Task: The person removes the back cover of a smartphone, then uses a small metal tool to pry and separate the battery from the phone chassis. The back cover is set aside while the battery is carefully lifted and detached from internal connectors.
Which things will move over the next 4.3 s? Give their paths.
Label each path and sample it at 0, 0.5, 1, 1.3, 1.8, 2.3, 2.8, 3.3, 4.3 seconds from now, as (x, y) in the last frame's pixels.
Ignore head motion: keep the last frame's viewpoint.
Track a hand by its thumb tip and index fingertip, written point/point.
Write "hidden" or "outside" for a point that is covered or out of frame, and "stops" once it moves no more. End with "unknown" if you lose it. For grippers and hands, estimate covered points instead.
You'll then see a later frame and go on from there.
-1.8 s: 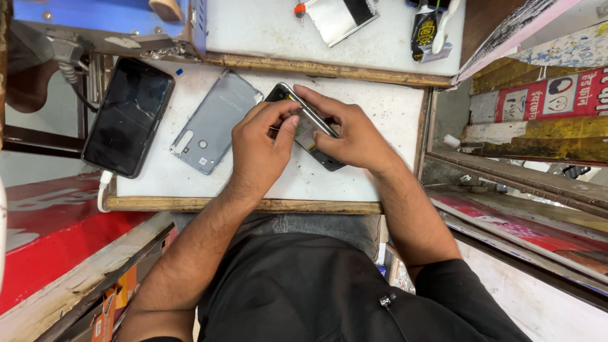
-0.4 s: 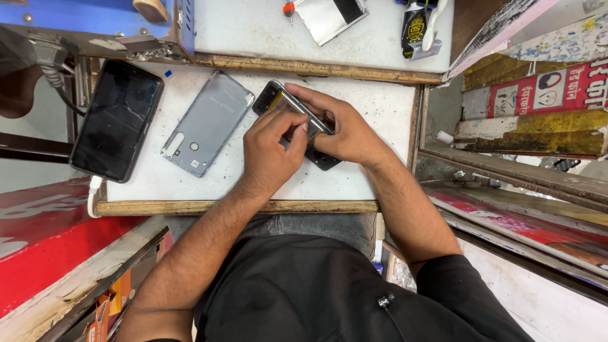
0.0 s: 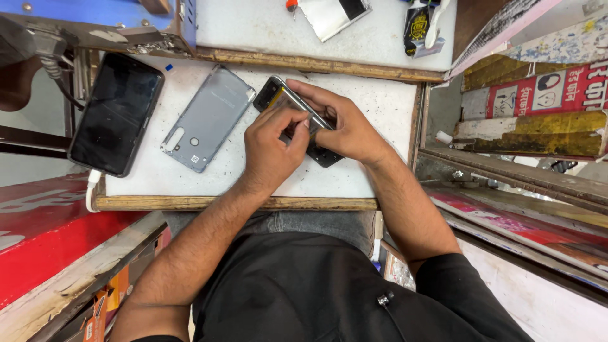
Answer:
opened smartphone with exposed battery: (298, 122) (301, 120) (301, 121) (300, 121) (301, 120) (300, 121) (300, 120) (301, 119) (267, 99)
small thin metal pry blade: (310, 117) (307, 114) (311, 121) (315, 125) (317, 127) (319, 128) (320, 128) (329, 138) (262, 96)
left hand: (304, 122)/(303, 116) (303, 123)/(303, 119) (305, 126)/(304, 122) (309, 130)/(310, 125) (317, 136)/(318, 130) (315, 135)/(316, 129) (318, 135)/(318, 128) (324, 141)/(325, 133) (260, 99)/(260, 100)
right hand: (314, 134)/(291, 82) (327, 95)/(293, 85) (329, 94)/(293, 84) (329, 95)/(293, 85) (329, 95)/(294, 85) (327, 96)/(293, 85) (331, 96)/(293, 84) (332, 92)/(293, 82) (299, 137)/(289, 93)

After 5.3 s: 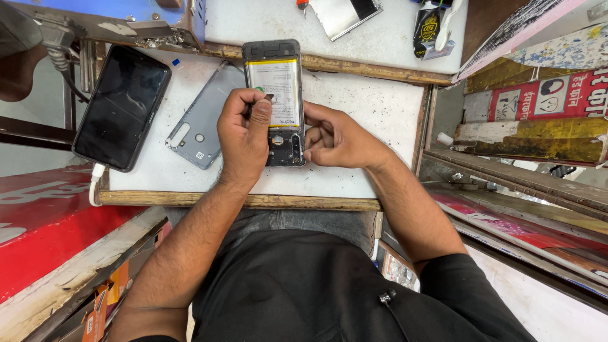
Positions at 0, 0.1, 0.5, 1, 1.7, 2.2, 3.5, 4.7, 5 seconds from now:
opened smartphone with exposed battery: (275, 103) (272, 102) (272, 102) (271, 100) (268, 98) (268, 97) (254, 91) stops
small thin metal pry blade: (269, 97) (267, 96) (267, 96) (265, 96) (262, 93) (265, 96) (251, 88) stops
left hand: (267, 102)/(266, 102) (265, 102)/(265, 102) (264, 102)/(265, 102) (264, 102)/(263, 102) (261, 100)/(260, 98) (262, 102)/(261, 99) (250, 96)/(247, 93) stops
right hand: (307, 154)/(288, 105) (306, 150)/(286, 108) (302, 138)/(283, 113) (301, 133)/(281, 112) (299, 133)/(280, 106) (301, 119)/(282, 114) (347, 112)/(351, 130) (296, 150)/(295, 145) (297, 138)/(299, 141)

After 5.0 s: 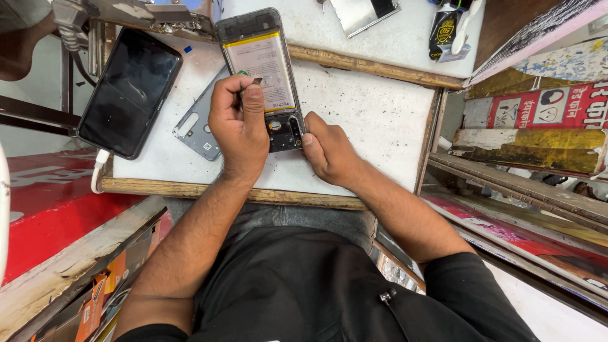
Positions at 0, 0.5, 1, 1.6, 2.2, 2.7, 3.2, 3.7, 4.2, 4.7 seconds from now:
opened smartphone with exposed battery: (261, 82) (269, 86) (275, 90) (275, 91) (337, 103) (332, 111) (325, 120) (335, 118) stops
small thin metal pry blade: (257, 81) (263, 84) (274, 89) (273, 91) (286, 98) (294, 131) (299, 129) (305, 128) hidden hidden
left hand: (255, 91)/(253, 85) (261, 92)/(259, 87) (269, 97)/(267, 92) (271, 99)/(269, 95) (283, 104)/(283, 103) (287, 136)/(296, 124) (299, 120)/(291, 129) (307, 129)/(307, 123) (308, 117)/(303, 124) (311, 116)/(304, 121)
right hand: (304, 134)/(304, 137) (304, 142)/(304, 142) (314, 133)/(311, 150) (320, 154)/(309, 145) (349, 107)/(338, 88) (345, 112)/(332, 92) (326, 125)/(327, 96) (338, 121)/(341, 92) (334, 124)/(338, 93) (333, 123)/(338, 92)

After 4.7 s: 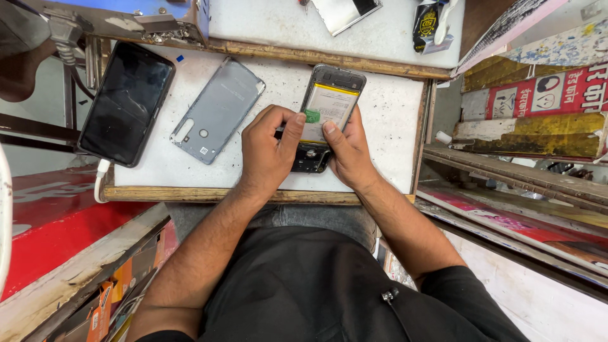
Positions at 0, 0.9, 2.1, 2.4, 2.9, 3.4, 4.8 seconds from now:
opened smartphone with exposed battery: (326, 119) (306, 113) (299, 108) (303, 112) (302, 114) (299, 116) (298, 125)
small thin metal pry blade: hidden hidden hidden hidden hidden (324, 113) (274, 74)
left hand: (304, 116)/(298, 122) (267, 107)/(274, 84) (313, 92)/(306, 92) (324, 101)/(316, 101) (326, 104)/(319, 105) (324, 108)/(317, 107) (271, 78)/(266, 81)
right hand: (327, 122)/(330, 92) (329, 119)/(341, 112) (346, 115)/(327, 108) (347, 139)/(343, 109) (345, 144)/(340, 117) (350, 131)/(336, 123) (342, 143)/(335, 138)

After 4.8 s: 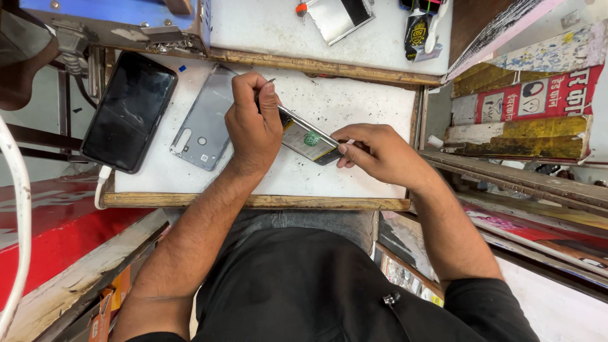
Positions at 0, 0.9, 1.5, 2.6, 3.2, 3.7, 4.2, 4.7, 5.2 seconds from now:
small thin metal pry blade: (272, 81) (270, 84) (273, 83) (276, 84) (276, 86) (276, 86) (283, 89) (288, 88) (283, 87)
left hand: (269, 85)/(264, 88) (269, 88)/(263, 90) (272, 89)/(265, 90) (274, 88)/(268, 90) (275, 90)/(268, 91) (275, 90)/(269, 91) (281, 92)/(273, 92) (285, 93)/(279, 93) (281, 91)/(273, 91)
right hand: (338, 147)/(331, 143) (334, 147)/(327, 140) (340, 150)/(323, 134) (335, 143)/(318, 128) (338, 149)/(320, 131) (317, 136)/(320, 133) (318, 137)/(325, 138) (319, 139)/(300, 117) (306, 132)/(298, 118)

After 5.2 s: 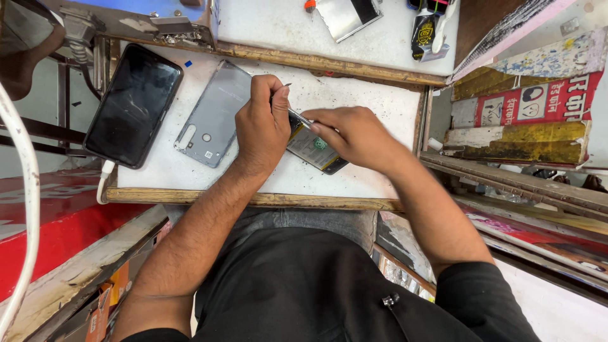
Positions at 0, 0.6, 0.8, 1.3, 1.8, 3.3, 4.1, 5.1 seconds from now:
opened smartphone with exposed battery: (304, 135) (302, 132) (299, 134) stops
small thin metal pry blade: (288, 85) (286, 85) (291, 100) (301, 131) (300, 129) (314, 136) stops
left hand: (286, 88)/(278, 88) (283, 87)/(277, 88) (291, 119)/(289, 116) (296, 135)/(295, 129) (298, 136)/(296, 125) (307, 140)/(307, 133) stops
right hand: (310, 130)/(302, 116) (310, 140)/(305, 110) (312, 140)/(307, 108) (312, 135)/(311, 135) (313, 146)/(317, 116) (316, 144)/(322, 122) stops

